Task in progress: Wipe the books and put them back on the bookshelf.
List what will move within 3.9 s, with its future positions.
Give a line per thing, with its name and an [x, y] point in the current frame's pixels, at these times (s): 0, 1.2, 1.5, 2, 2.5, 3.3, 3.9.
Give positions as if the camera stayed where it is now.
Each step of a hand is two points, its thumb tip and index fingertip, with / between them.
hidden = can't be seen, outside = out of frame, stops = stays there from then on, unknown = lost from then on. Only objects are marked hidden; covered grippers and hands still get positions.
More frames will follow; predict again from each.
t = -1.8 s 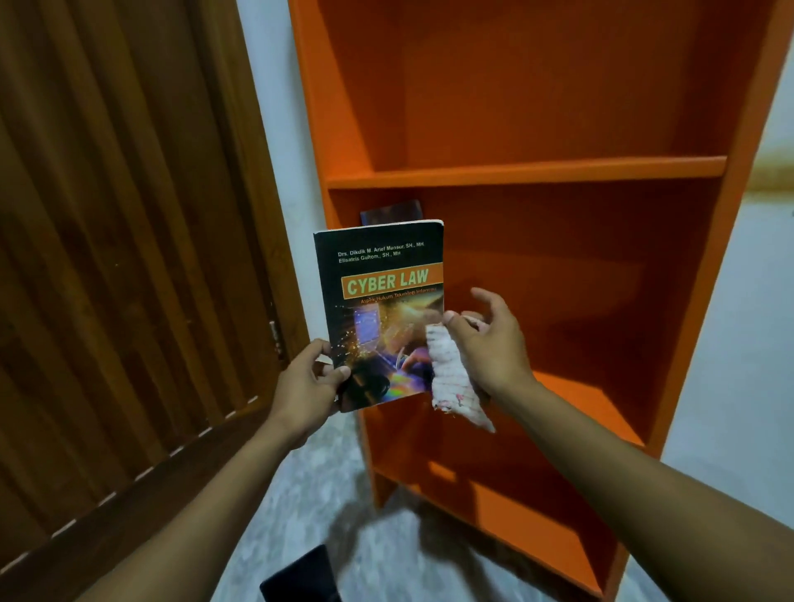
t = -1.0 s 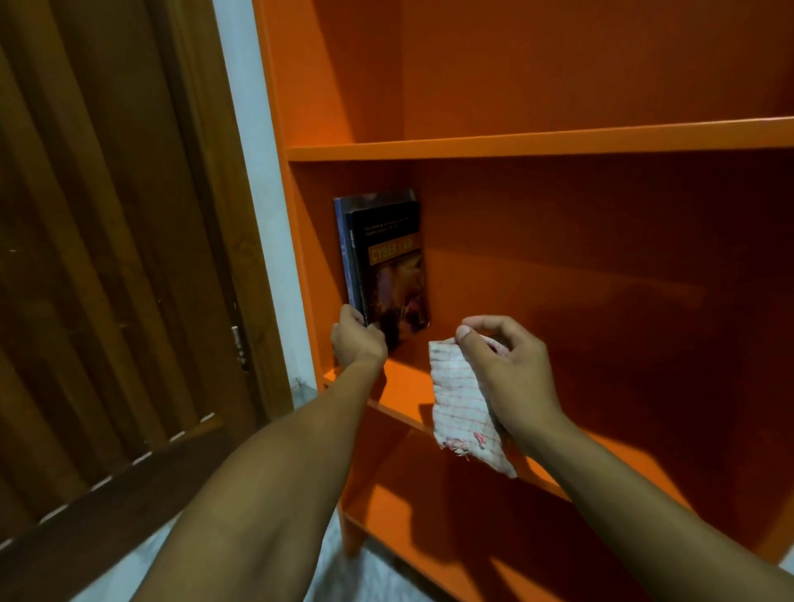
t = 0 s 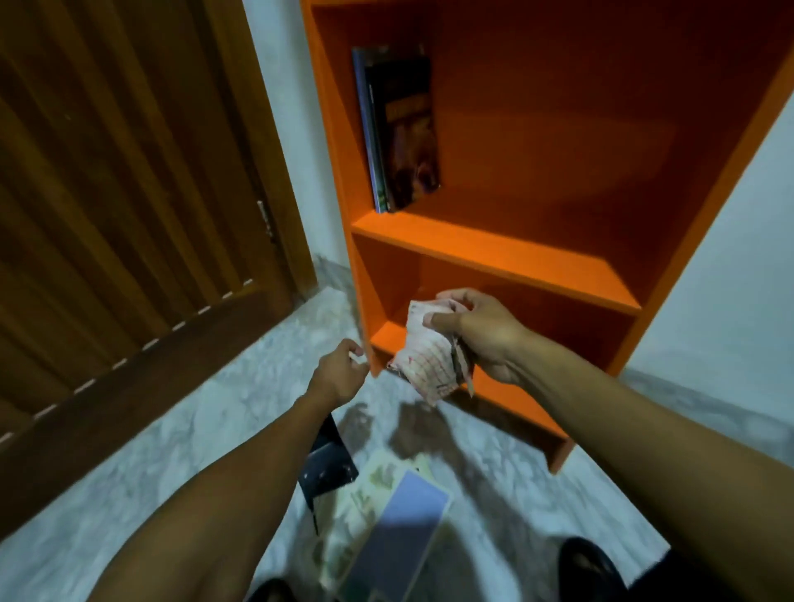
white and red checked cloth: [429, 351] [451, 373] [463, 359] [442, 291] [387, 415] [418, 283] [357, 481]
light blue kolam hias book: [385, 528] [402, 480] [376, 406] [387, 404] [345, 369] [417, 413] [319, 342]
left hand: [368, 360]/[360, 354] [374, 434]/[373, 426] [341, 354]/[339, 365] [331, 337]/[342, 344] [288, 325]/[300, 332] [382, 329]/[396, 341] [281, 312]/[287, 312]
right hand: [426, 321]/[433, 301] [453, 341]/[456, 333] [472, 338]/[472, 332] [442, 316]/[423, 289] [408, 439]/[381, 426] [412, 325]/[399, 277] [372, 457]/[352, 464]

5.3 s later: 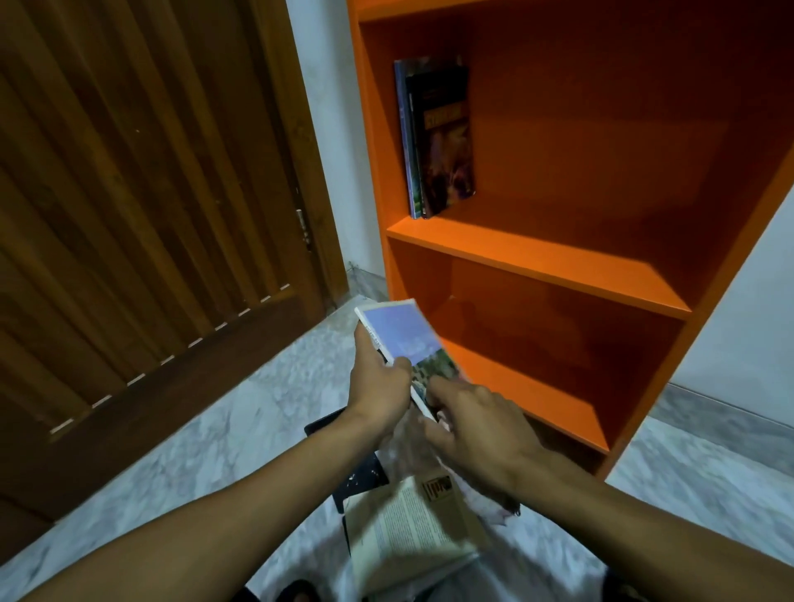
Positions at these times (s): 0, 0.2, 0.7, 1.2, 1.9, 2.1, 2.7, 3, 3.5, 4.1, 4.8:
white and red checked cloth: [486, 494] [488, 460] [509, 381] [488, 276] [410, 447] [440, 449] [451, 291] [436, 329] [400, 440] [479, 467] [508, 342]
light blue kolam hias book: [408, 350] [436, 366] [419, 358] [443, 372] [374, 347] [381, 362] [445, 403] [440, 405] [406, 362] [373, 342] [432, 263]
left hand: [406, 358]/[377, 305] [391, 342]/[376, 301] [359, 316]/[357, 293] [386, 316]/[387, 296] [320, 314]/[316, 296] [325, 320]/[327, 303] [419, 333]/[429, 311] [404, 340]/[410, 318] [348, 321]/[357, 308] [308, 302]/[311, 287] [370, 312]/[379, 303]
right hand: [421, 412]/[428, 404] [433, 388]/[453, 387] [501, 348]/[493, 356] [488, 302]/[466, 274] [436, 453]/[408, 442] [438, 399]/[421, 401] [432, 328]/[429, 287] [429, 370]/[416, 330] [397, 478]/[377, 455] [447, 443]/[452, 430] [496, 276]/[502, 294]

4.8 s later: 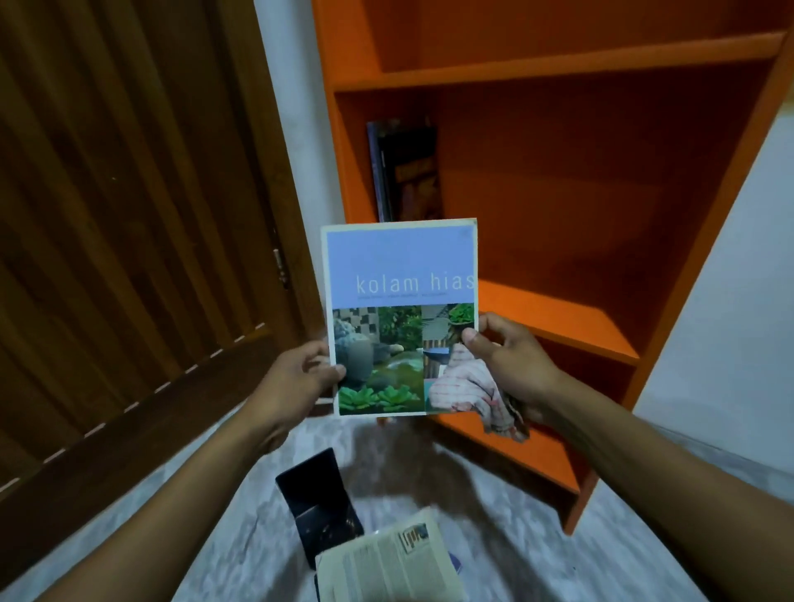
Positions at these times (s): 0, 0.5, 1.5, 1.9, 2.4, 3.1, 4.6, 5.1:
white and red checked cloth: [474, 391] [488, 272] [497, 271] [487, 324] [440, 430] [448, 438] [447, 464] [480, 459]
light blue kolam hias book: [401, 318] [431, 198] [427, 185] [421, 207] stops
thick cream Kompilasi Hukum Telematika book: [387, 566] [387, 566] [387, 566] [387, 566] [387, 566] [410, 574] [405, 455] [434, 464]
left hand: [342, 363]/[351, 353] [378, 255]/[380, 255] [398, 234]/[395, 231] [388, 268]/[387, 267] [371, 510]/[362, 484] [377, 589]/[360, 531] [349, 410]/[361, 401] [387, 410]/[386, 373]
right hand: [462, 328]/[468, 345] [478, 217]/[496, 218] [487, 232]/[495, 231] [471, 277]/[464, 285] [439, 411]/[436, 403] [447, 421]/[439, 417] [454, 401]/[436, 403] [450, 397]/[441, 369]

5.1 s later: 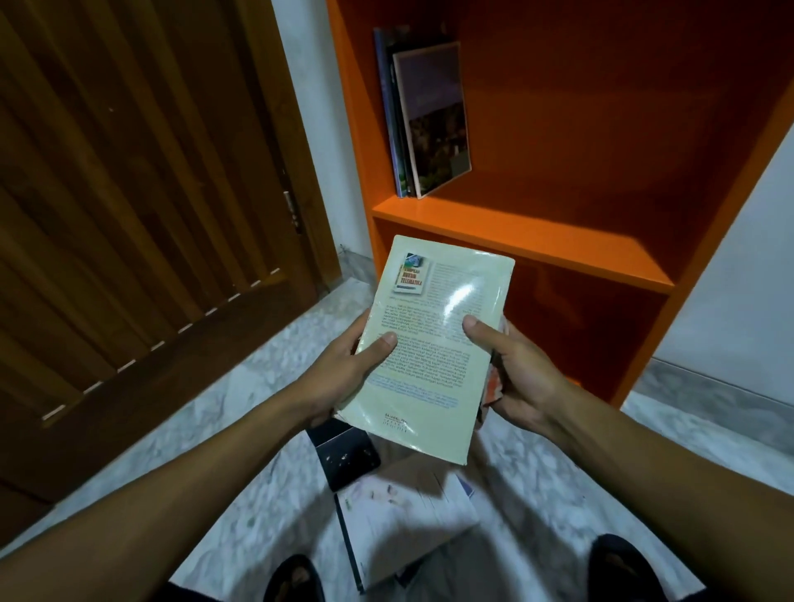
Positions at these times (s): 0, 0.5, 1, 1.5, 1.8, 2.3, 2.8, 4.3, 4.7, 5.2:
white and red checked cloth: [491, 387] [492, 389] [511, 248] [413, 349] [378, 410] [442, 263] [374, 380] [482, 483] [490, 336] [461, 260]
thick cream Kompilasi Hukum Telematika book: [428, 348] [414, 354] [411, 359] [379, 328] [358, 329] [435, 385] [384, 336] [372, 337] [393, 338] [435, 373]
left hand: [396, 338]/[395, 303] [384, 332]/[387, 314] [372, 328]/[381, 316] [342, 301]/[352, 296] [319, 297]/[331, 304] [399, 328]/[415, 339] [339, 309]/[357, 315] [384, 332]/[354, 312] [350, 307]/[344, 292] [397, 320]/[400, 293]
right hand: [462, 326]/[453, 299] [456, 320]/[444, 304] [524, 232]/[509, 226] [411, 384]/[392, 352] [397, 383]/[393, 399] [436, 264]/[434, 247] [365, 409]/[345, 369] [384, 396]/[403, 384] [488, 293]/[465, 313] [462, 272]/[454, 231]

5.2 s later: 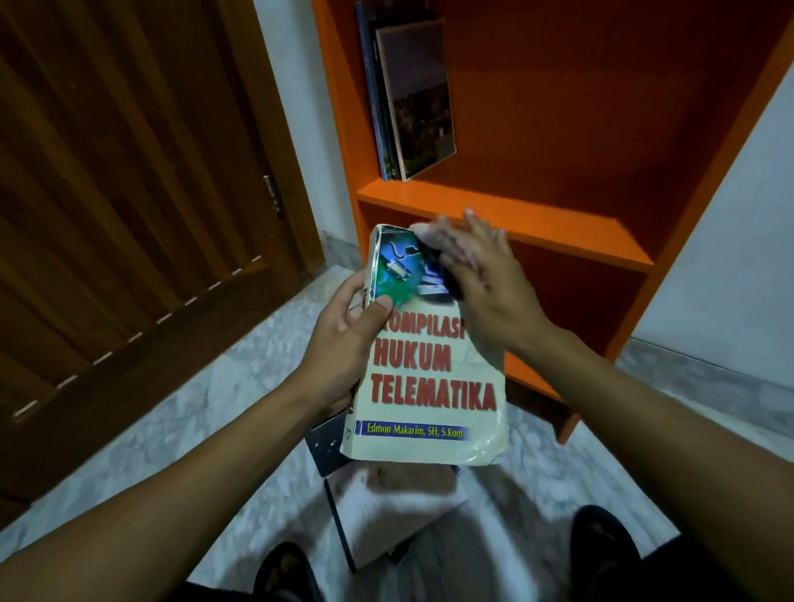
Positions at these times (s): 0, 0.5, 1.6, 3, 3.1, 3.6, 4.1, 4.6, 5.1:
white and red checked cloth: [449, 241] [393, 353] [362, 362] [451, 289] [456, 255] [481, 160] [485, 167] [481, 185] [466, 342]
thick cream Kompilasi Hukum Telematika book: [427, 351] [347, 305] [362, 320] [370, 192] [369, 166] [432, 103] [424, 101] [432, 120] [432, 120]
left hand: [386, 301]/[389, 274] [308, 268]/[316, 264] [320, 283]/[327, 284] [315, 247]/[314, 226] [322, 221]/[317, 197] [406, 140]/[392, 133] [409, 144]/[401, 129] [404, 141]/[397, 139] [366, 359]/[360, 358]
right hand: [451, 252]/[442, 211] [408, 377]/[385, 346] [357, 390]/[334, 362] [421, 209]/[409, 197] [420, 178]/[409, 172] [474, 84]/[505, 63] [480, 97]/[500, 90] [466, 127]/[478, 122] [451, 296]/[460, 301]

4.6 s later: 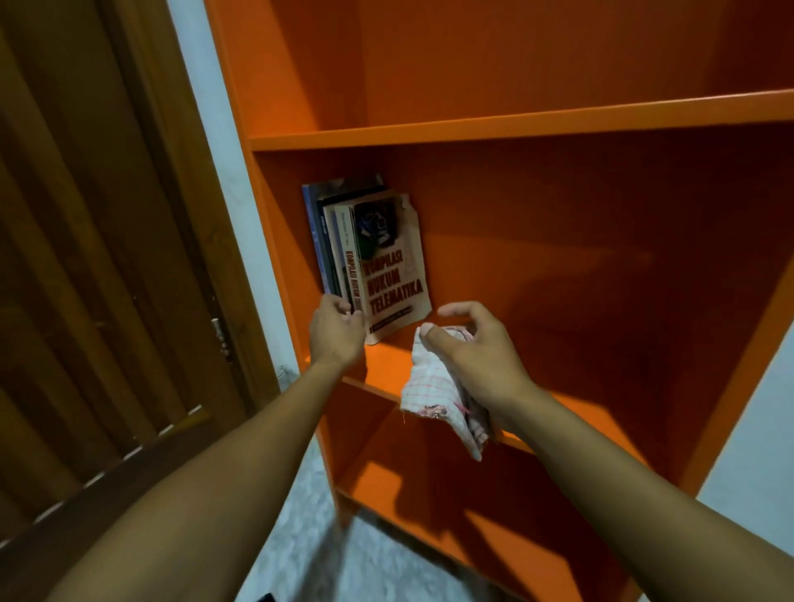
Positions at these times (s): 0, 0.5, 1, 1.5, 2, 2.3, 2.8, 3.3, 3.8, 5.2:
white and red checked cloth: [443, 389] outside outside outside outside outside [509, 551] [507, 512] outside outside
left hand: [356, 310]/[348, 309] outside/[297, 601] outside outside outside outside outside outside/[300, 600] [257, 584]/outside [202, 550]/[228, 565]
right hand: [420, 324]/[434, 313] [412, 560]/[426, 568] outside outside outside [465, 560]/[462, 548] [499, 532]/[482, 539] [530, 486]/[493, 487] outside outside

